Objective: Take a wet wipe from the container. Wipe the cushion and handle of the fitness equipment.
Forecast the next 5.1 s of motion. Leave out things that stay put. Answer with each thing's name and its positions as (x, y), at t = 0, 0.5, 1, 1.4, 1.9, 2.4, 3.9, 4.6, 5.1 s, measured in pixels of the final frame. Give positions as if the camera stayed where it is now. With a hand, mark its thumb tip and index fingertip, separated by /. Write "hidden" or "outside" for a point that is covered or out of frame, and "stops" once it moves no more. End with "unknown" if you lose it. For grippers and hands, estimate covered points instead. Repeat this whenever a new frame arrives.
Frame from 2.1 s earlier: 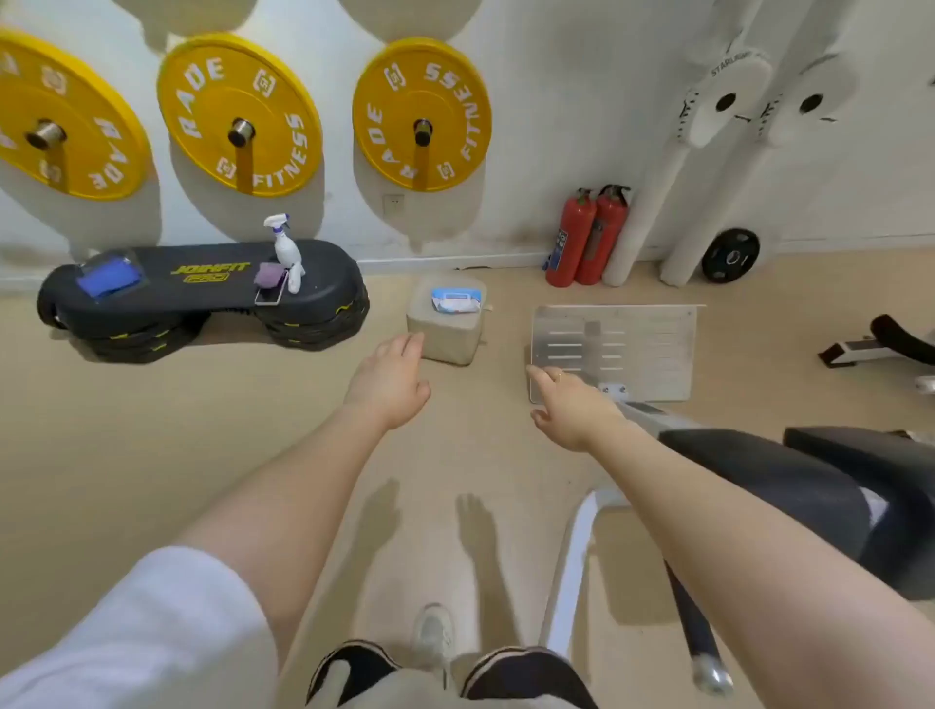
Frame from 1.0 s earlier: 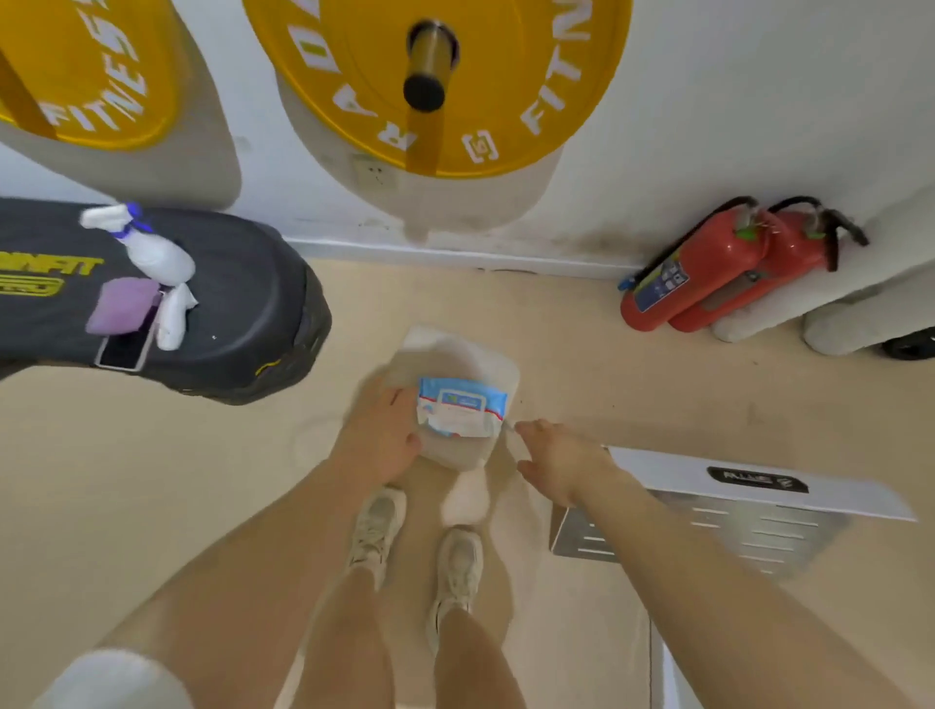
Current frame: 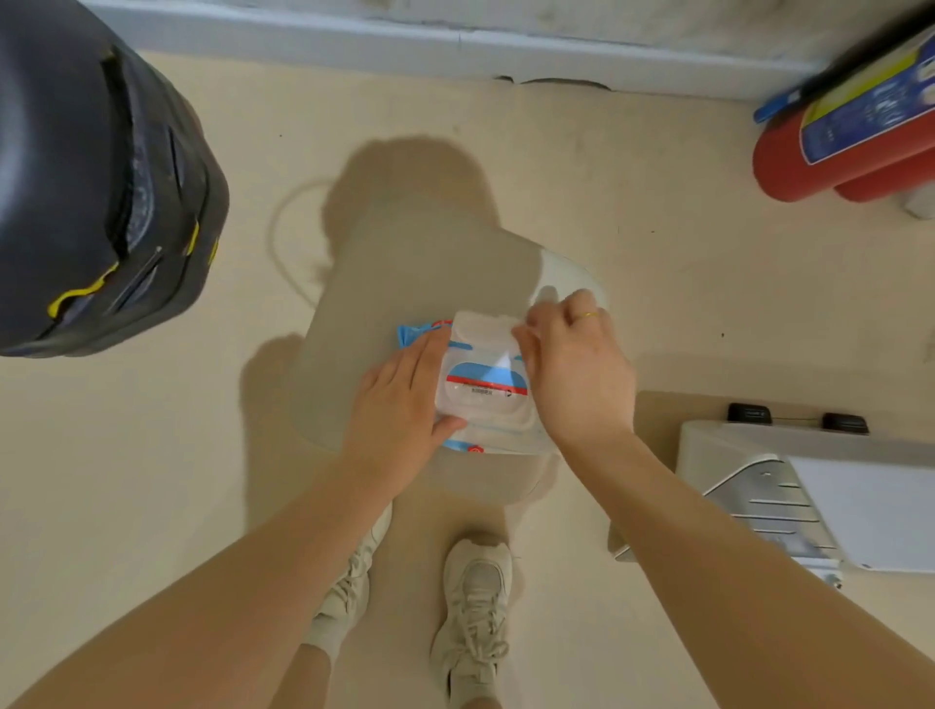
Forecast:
blue and white wet wipe pack with flip lid: (488, 383) (491, 382) (490, 377) (488, 381) (484, 385) (487, 386) (486, 437) stops
white wet wipe: hidden hidden hidden hidden (467, 387) (502, 420) hidden hidden hidden
left hand: (457, 438)/(442, 339) (468, 424)/(457, 363) (469, 416)/(457, 367) (459, 380)/(454, 369) (444, 372)/(440, 382) (442, 370)/(436, 375) unknown
right hand: (526, 314)/(542, 309) (514, 395)/(512, 360) (486, 387)/(491, 388) (513, 396)/(500, 394) (514, 392)/(498, 397) (552, 399)/(545, 399) unknown

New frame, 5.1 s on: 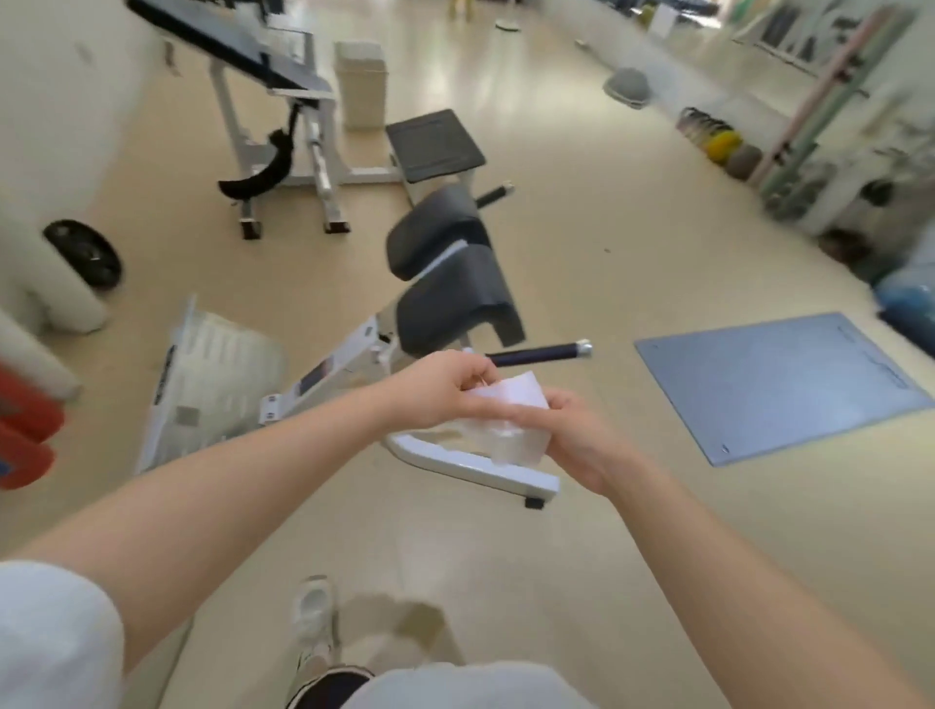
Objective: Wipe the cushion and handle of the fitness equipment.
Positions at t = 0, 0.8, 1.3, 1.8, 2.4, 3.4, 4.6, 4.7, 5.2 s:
white wet wipe: (511, 417) (689, 327) (681, 254) (714, 216) (605, 209) (398, 273) (408, 332) (413, 338) (400, 298)
left hand: (513, 410)/(497, 408) (683, 309)/(691, 314) (677, 246)/(678, 247) (713, 218)/(714, 214) (613, 191)/(599, 190) (432, 321)/(426, 345) (435, 318)/(419, 333) stops
right hand: (500, 416)/(483, 404) (711, 316)/(708, 316) (696, 248)/(693, 235) (700, 224)/(696, 221) (594, 211)/(583, 217) (401, 269)/(386, 280) (414, 321)/(408, 334) (421, 330)/(413, 346) (408, 295)/(408, 303)

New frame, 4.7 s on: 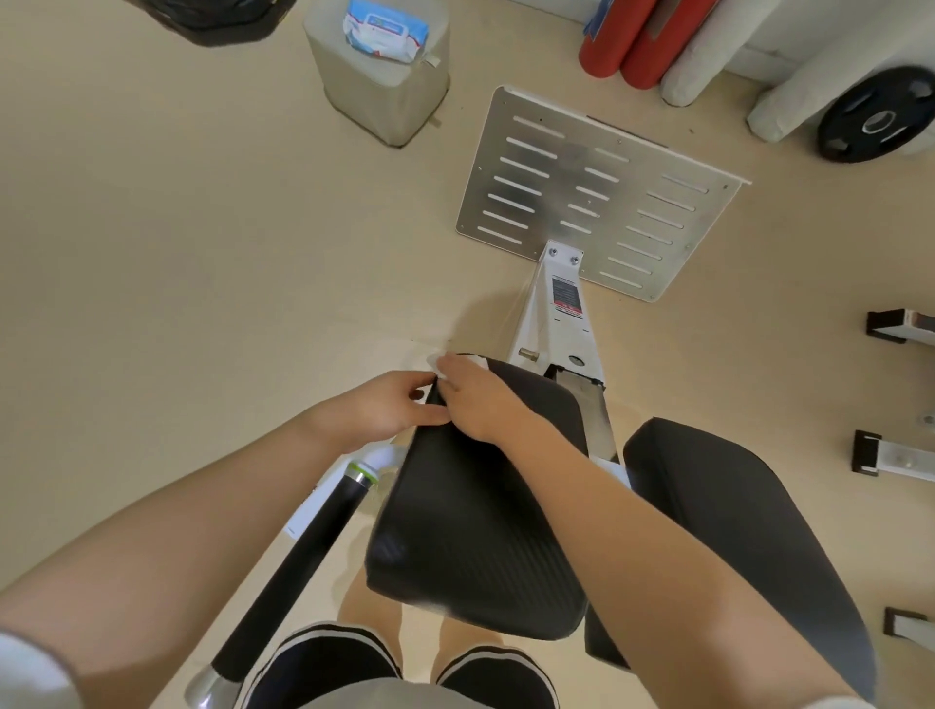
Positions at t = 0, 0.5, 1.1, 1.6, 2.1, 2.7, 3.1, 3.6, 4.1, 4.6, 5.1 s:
white wet wipe: (446, 364) (554, 388) (522, 397) (489, 399) (547, 396) (534, 395) (445, 423) (501, 392) (499, 427) (512, 491) (538, 408)
left hand: (455, 411)/(455, 383) (449, 404)/(459, 390) (451, 400)/(461, 407) (464, 454)/(462, 392) (464, 464)/(462, 383) (467, 467)/(463, 390) (445, 453)/(428, 402) (462, 512)/(411, 413) (473, 532)/(401, 425) (481, 506)/(447, 440) (487, 512)/(449, 434)
right hand: (448, 381)/(439, 362) (550, 403)/(542, 403) (536, 422)/(530, 403) (454, 416)/(457, 393) (529, 418)/(522, 390) (530, 422)/(521, 386) (436, 448)/(411, 424) (490, 413)/(473, 384) (505, 456)/(474, 416) (517, 549)/(463, 497) (538, 436)/(510, 402)

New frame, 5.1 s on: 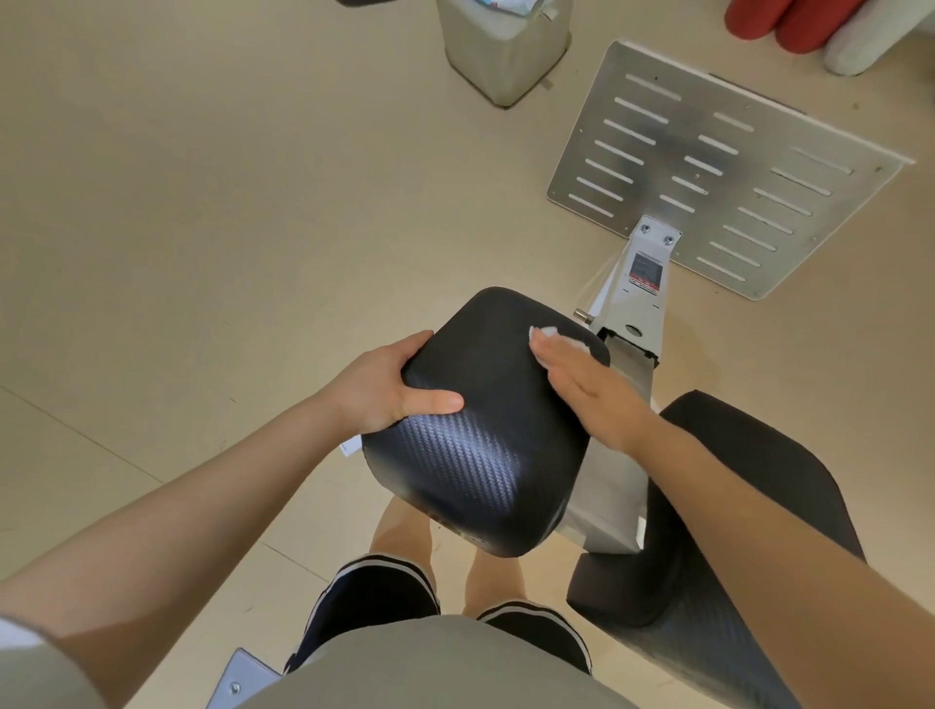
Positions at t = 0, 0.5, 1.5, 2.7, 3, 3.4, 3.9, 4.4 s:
white wet wipe: (555, 339) (530, 384) (533, 337) (536, 422) (421, 396) (542, 477) (440, 421) (393, 422)
left hand: (468, 403)/(461, 344) (467, 406)/(462, 349) (457, 399)/(455, 349) (355, 338)/(417, 357) (352, 339)/(422, 368) (342, 371)/(405, 370) (301, 395)/(388, 399) (307, 387)/(396, 407)
right hand: (547, 364)/(530, 331) (533, 422)/(511, 378) (514, 342)/(515, 318) (489, 455)/(525, 405) (355, 429)/(383, 391) (498, 496)/(553, 455) (397, 465)/(419, 416) (359, 451)/(374, 407)

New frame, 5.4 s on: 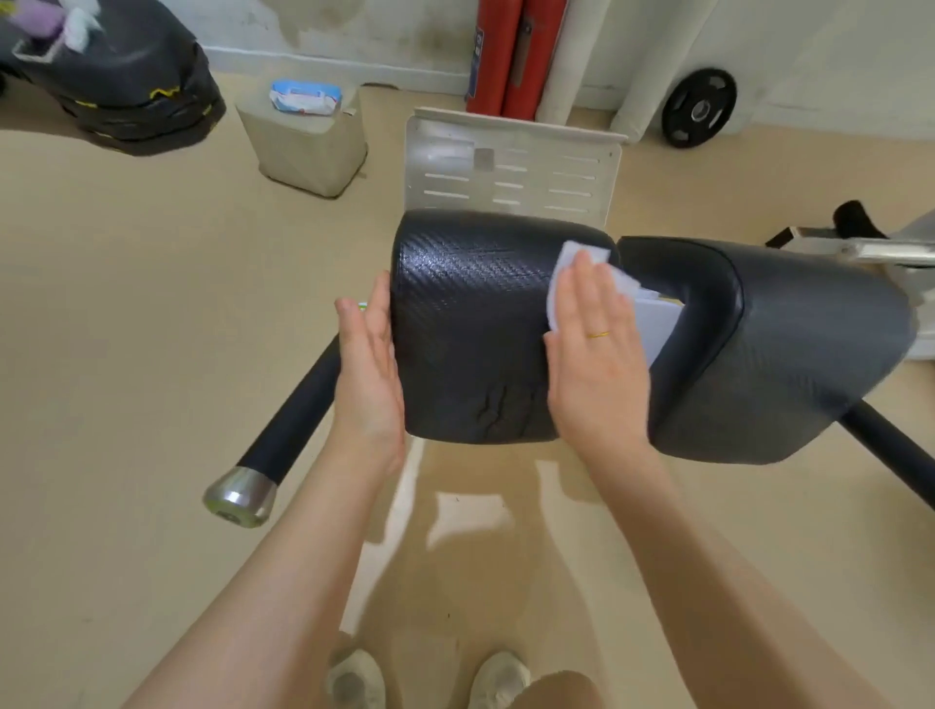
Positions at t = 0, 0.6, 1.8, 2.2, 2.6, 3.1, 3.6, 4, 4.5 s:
white wet wipe: (581, 278) (433, 326) (504, 393) (579, 320) (539, 391) (431, 383) (429, 386) (484, 356) (442, 399)
left hand: (359, 291)/(418, 259) (366, 351)/(405, 277) (467, 382)/(386, 290) (481, 375)/(381, 288) (479, 375)/(382, 288) (382, 361)/(399, 289) (333, 360)/(404, 318) (368, 379)/(407, 323) (411, 381)/(390, 324)
right hand: (557, 321)/(571, 260) (433, 379)/(412, 328) (519, 423)/(484, 398) (565, 351)/(572, 301) (541, 407)/(532, 378) (427, 421)/(406, 388) (418, 425)/(404, 386) (511, 362)/(513, 324) (472, 420)/(441, 403)

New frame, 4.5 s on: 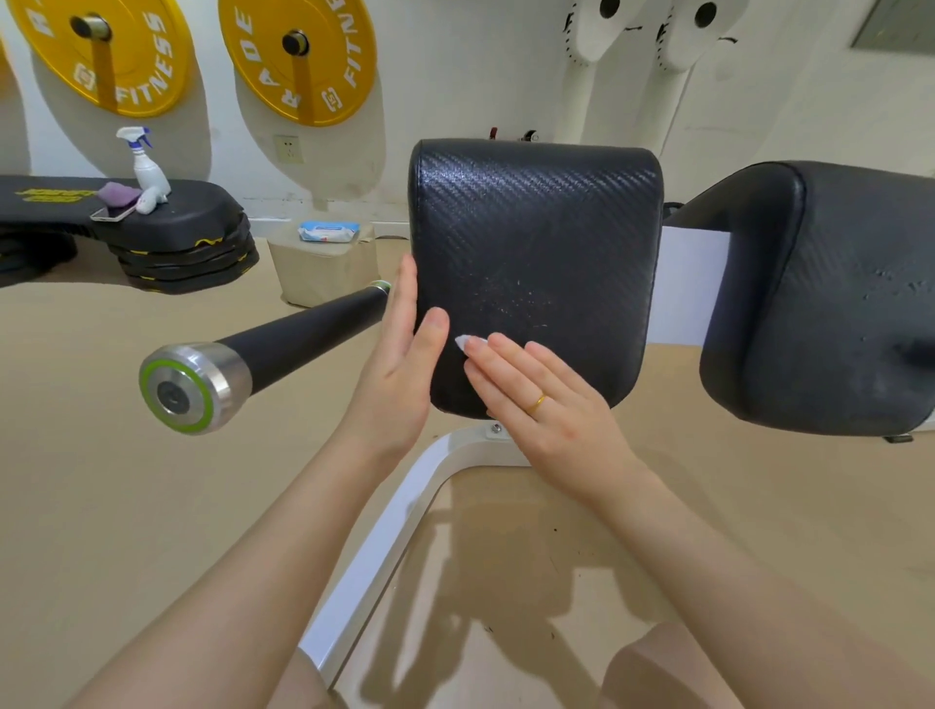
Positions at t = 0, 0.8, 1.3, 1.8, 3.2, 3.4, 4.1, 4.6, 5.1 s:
white wet wipe: (470, 345) (524, 220) (543, 405) (551, 348) (662, 247) (640, 369) (681, 192) (664, 191) (599, 185)
left hand: (433, 306)/(407, 253) (457, 290)/(396, 238) (502, 314)/(451, 240) (574, 346)/(586, 366) (613, 326)/(616, 157) (609, 324)/(615, 156) (605, 185)/(616, 121) (624, 160)/(617, 115) (589, 185)/(544, 190)
right hand: (510, 377)/(470, 347) (529, 258)/(512, 232) (578, 359)/(551, 361) (570, 373)/(562, 341) (671, 248)/(655, 230) (641, 362)/(630, 348) (678, 193)/(682, 189) (674, 165)/(655, 187) (599, 188)/(592, 184)

